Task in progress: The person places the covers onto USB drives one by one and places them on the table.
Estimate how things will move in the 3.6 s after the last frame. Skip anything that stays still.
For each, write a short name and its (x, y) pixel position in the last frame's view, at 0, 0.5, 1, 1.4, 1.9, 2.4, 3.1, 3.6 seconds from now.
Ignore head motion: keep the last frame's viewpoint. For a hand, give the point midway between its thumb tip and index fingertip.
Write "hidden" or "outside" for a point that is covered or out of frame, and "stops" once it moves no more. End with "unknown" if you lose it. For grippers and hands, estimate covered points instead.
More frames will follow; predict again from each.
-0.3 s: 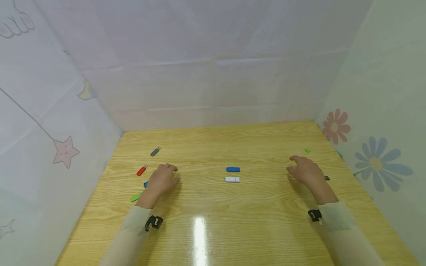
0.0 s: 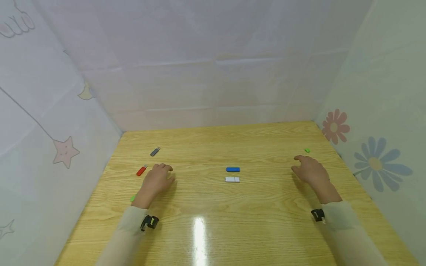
teal USB drive: hidden hidden hidden hidden (150, 182) (151, 180) (155, 176) (161, 174)
teal USB cap: hidden hidden hidden hidden hidden hidden (308, 159) (298, 158)
left hand: (177, 175) (169, 175) (163, 176) (160, 177) (159, 181) (156, 183) (161, 179) (168, 176)
right hand: (299, 164) (307, 164) (312, 165) (313, 166) (314, 167) (316, 166) (308, 161) (301, 159)

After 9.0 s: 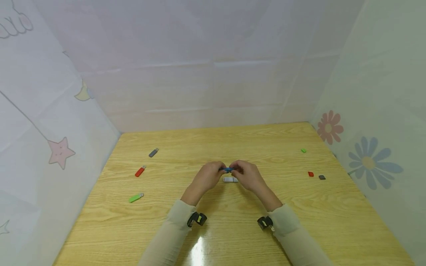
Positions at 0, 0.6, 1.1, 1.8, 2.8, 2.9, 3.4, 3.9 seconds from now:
teal USB drive: (225, 169) (226, 168) (227, 167) (228, 162) stops
teal USB cap: (231, 169) (230, 169) (231, 167) (234, 162) stops
left hand: (231, 172) (232, 171) (233, 168) (230, 163) (215, 169) (212, 169) (195, 169) (179, 171)
right hand: (235, 171) (234, 170) (235, 168) (236, 164) (236, 161) (236, 161) (236, 162) (245, 160)

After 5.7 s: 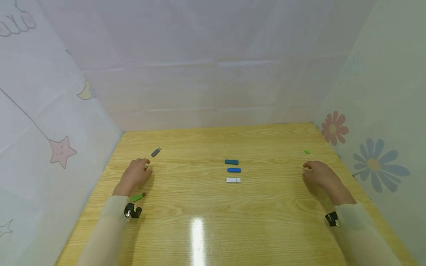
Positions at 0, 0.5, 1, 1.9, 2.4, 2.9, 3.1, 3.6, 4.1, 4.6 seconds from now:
red USB drive: hidden (143, 170) (143, 169) (146, 168) (153, 166) (162, 165) (167, 166) (174, 167) (181, 167) (187, 168)
red USB cap: hidden hidden (314, 173) (311, 170) (303, 167) (297, 165) (293, 166) (287, 166) (280, 166) (273, 166)
left hand: (155, 167) (150, 168) (146, 172) (150, 170) (159, 168) (167, 168) (171, 168) (179, 169) (186, 170) (193, 171)
right hand: (309, 171) (316, 173) (321, 175) (317, 172) (307, 169) (300, 167) (297, 168) (291, 168) (285, 168) (279, 167)

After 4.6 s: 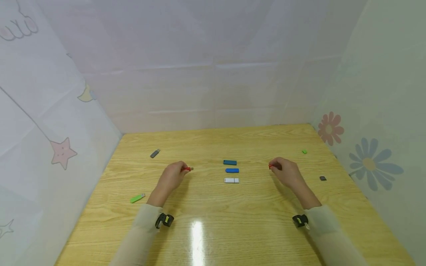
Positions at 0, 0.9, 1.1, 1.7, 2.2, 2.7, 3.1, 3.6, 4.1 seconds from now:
red USB drive: (186, 168) (197, 167) (200, 167) (209, 166) (215, 167) (219, 167) (223, 167) stops
red USB cap: (271, 166) (261, 166) (258, 166) (253, 166) (247, 166) (241, 166) (236, 167) (233, 167) (232, 167)
left hand: (192, 171) (203, 170) (206, 169) (214, 169) (220, 170) (225, 170) (228, 170) stops
right hand: (276, 167) (266, 166) (263, 166) (257, 167) (251, 167) (244, 167) (239, 167) stops

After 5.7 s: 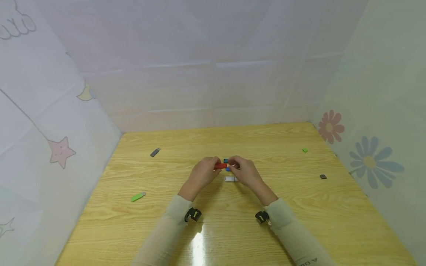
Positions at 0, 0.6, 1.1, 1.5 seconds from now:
red USB drive: (219, 166) (209, 173) stops
red USB cap: (224, 166) (214, 173) stops
left hand: (225, 169) (214, 175) (212, 177) (209, 173)
right hand: (232, 165) (251, 164) (272, 165) (286, 166)

